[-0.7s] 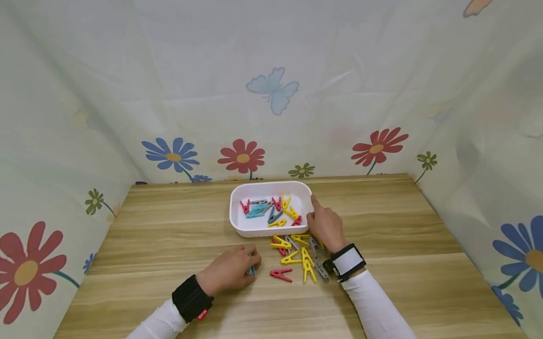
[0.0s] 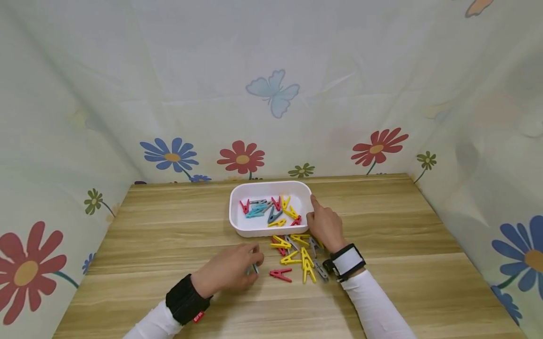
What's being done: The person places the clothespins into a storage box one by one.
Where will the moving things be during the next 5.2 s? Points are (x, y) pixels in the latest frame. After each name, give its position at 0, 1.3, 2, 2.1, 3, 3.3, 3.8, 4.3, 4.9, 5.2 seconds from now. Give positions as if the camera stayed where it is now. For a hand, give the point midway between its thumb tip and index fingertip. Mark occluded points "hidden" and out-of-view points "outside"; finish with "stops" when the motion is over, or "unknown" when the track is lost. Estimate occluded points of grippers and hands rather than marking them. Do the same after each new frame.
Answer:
blue clothespin: (254, 269) (274, 199) (293, 185) (296, 189) (291, 203) stops
left hand: (263, 268) (285, 203) (304, 187) (307, 188) (303, 196) (300, 212) (296, 245) (294, 281) (289, 288) (286, 285)

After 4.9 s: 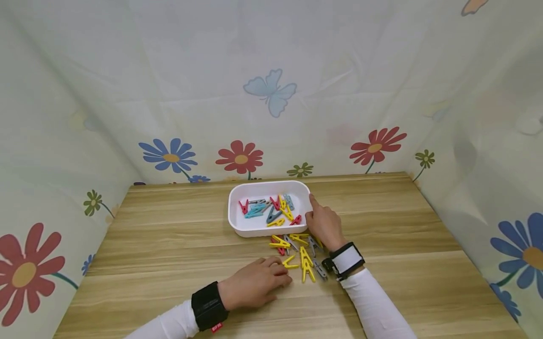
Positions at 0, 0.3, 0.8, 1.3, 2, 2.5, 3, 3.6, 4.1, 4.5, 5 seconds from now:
red clothespin: hidden hidden hidden hidden (256, 229) (258, 199) (268, 190) (269, 190) (269, 204) stops
yellow clothespin: (289, 263) (286, 267) (284, 266) (278, 269) stops
left hand: (288, 287) (285, 284) (283, 284) (275, 270) (267, 232) (268, 207) (278, 194) (279, 193) stops

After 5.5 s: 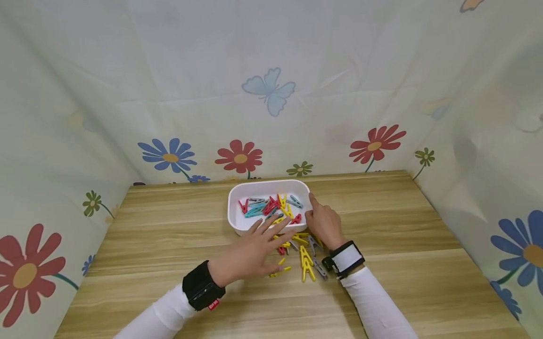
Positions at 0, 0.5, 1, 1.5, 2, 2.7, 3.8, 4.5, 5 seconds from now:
yellow clothespin: (279, 268) (279, 268) (281, 272) (277, 254) (272, 237) (273, 200) (268, 199) stops
left hand: (294, 248) (293, 283) (286, 288) (280, 286) (276, 248) (281, 202) (275, 183) (235, 194) (236, 199)

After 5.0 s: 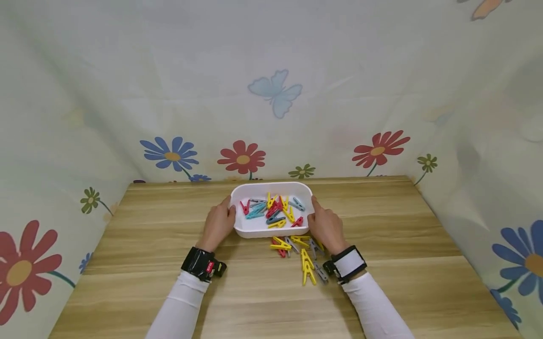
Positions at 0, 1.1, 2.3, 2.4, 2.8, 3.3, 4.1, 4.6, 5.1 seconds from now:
gray clothespin: (321, 272) (321, 272) (321, 272) (320, 273) (319, 274) (319, 262) (296, 209) (286, 203) (285, 207)
right hand: (315, 204) (318, 200) (318, 269) (318, 270) (322, 270) (321, 260) (296, 209) (287, 202) (288, 207)

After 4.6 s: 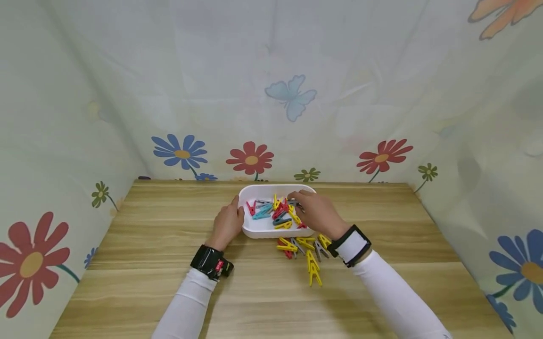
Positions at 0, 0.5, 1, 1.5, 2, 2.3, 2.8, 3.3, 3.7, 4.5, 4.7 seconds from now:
gray clothespin: (294, 203) (292, 208) (286, 216) stops
right hand: (295, 203) (295, 208) (292, 209) (295, 206) (302, 226) (308, 243) (311, 262) (313, 267) (314, 267) stops

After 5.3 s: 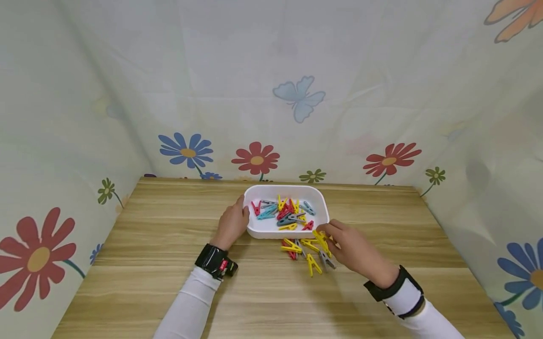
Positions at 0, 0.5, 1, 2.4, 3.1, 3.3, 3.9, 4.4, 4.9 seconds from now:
yellow clothespin: (322, 241) (310, 215) (303, 205) (294, 209) stops
right hand: (323, 236) (314, 212) (307, 202) (298, 203) (317, 201) (322, 212) (326, 246) (325, 257) (326, 258)

